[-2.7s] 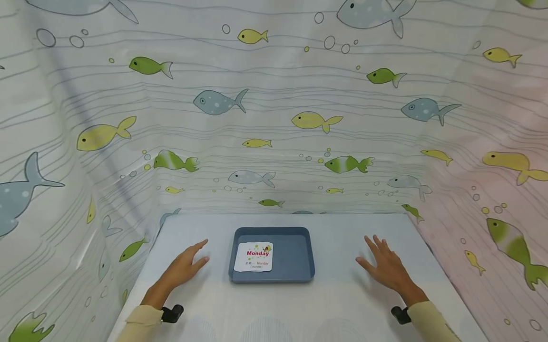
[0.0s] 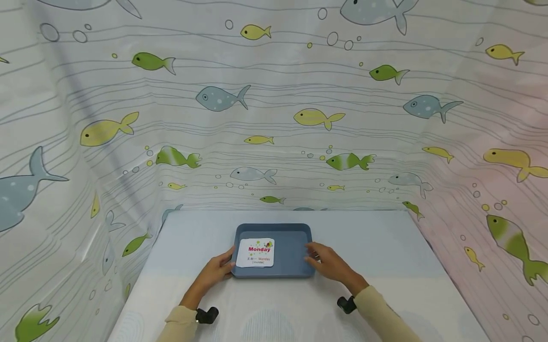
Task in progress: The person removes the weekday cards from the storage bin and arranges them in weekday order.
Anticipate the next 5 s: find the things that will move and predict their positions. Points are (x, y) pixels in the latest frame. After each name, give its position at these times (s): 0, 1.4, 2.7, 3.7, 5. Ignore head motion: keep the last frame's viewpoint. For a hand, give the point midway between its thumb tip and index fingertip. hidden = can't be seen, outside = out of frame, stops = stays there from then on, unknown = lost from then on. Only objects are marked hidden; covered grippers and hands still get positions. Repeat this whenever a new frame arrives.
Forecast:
right hand: (299, 254) (283, 262) (284, 268) (283, 268) (274, 252)

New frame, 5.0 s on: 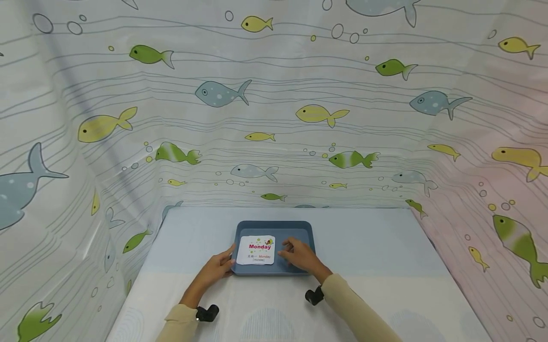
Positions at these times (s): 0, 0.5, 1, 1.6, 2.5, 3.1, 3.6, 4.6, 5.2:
white Monday flashcard with bee: (257, 250) (257, 250) (257, 250) (257, 250) (256, 250) (256, 250) (257, 249) (264, 249) (268, 249)
right hand: (275, 251) (274, 249) (271, 249) (267, 252) (263, 253) (263, 252) (264, 252) (271, 249) (275, 248)

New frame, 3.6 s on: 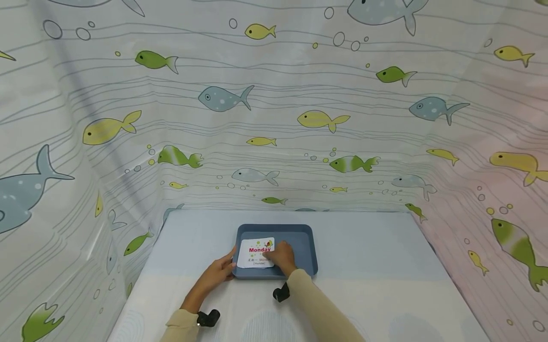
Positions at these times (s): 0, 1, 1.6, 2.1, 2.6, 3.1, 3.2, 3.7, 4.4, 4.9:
white Monday flashcard with bee: (258, 252) (265, 252) (269, 252) (273, 251) (276, 247) (283, 245) (286, 243) (303, 243) (327, 243) (338, 242)
right hand: (264, 255) (272, 252) (276, 251) (279, 250) (282, 247) (291, 244) (293, 243) (310, 243) (334, 243) (346, 243)

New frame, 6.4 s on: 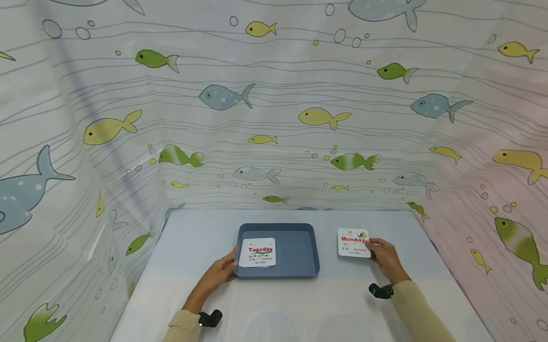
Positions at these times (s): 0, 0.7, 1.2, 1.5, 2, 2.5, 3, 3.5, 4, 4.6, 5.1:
right hand: (363, 243) (358, 241) (357, 246) (358, 249) (357, 249) (358, 248) (357, 246) (358, 247) (358, 248) (358, 245) (332, 242)

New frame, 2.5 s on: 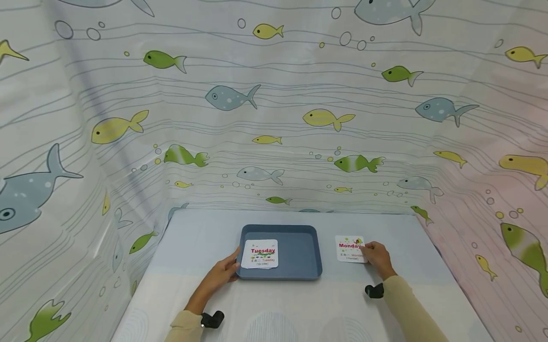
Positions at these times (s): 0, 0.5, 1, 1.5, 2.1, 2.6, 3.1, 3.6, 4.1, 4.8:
right hand: (360, 251) (360, 249) (361, 249) (360, 250) (361, 248) (335, 244) (321, 245) (312, 245) (301, 248) (290, 253)

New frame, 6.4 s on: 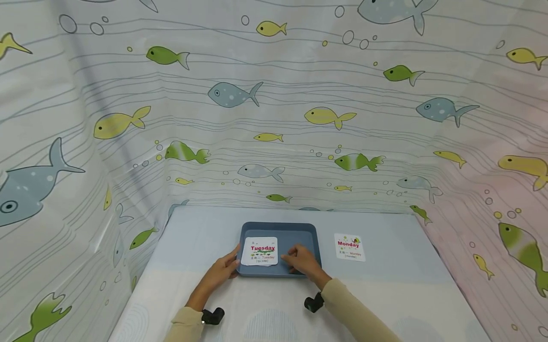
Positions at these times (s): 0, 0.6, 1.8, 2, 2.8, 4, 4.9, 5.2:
white Tuesday flashcard with green picture: (260, 251) (260, 251) (261, 250) (261, 250) (261, 250) (264, 248) (269, 247) (272, 246)
right hand: (280, 258) (277, 258) (271, 259) (268, 259) (267, 259) (270, 256) (275, 249) (279, 248)

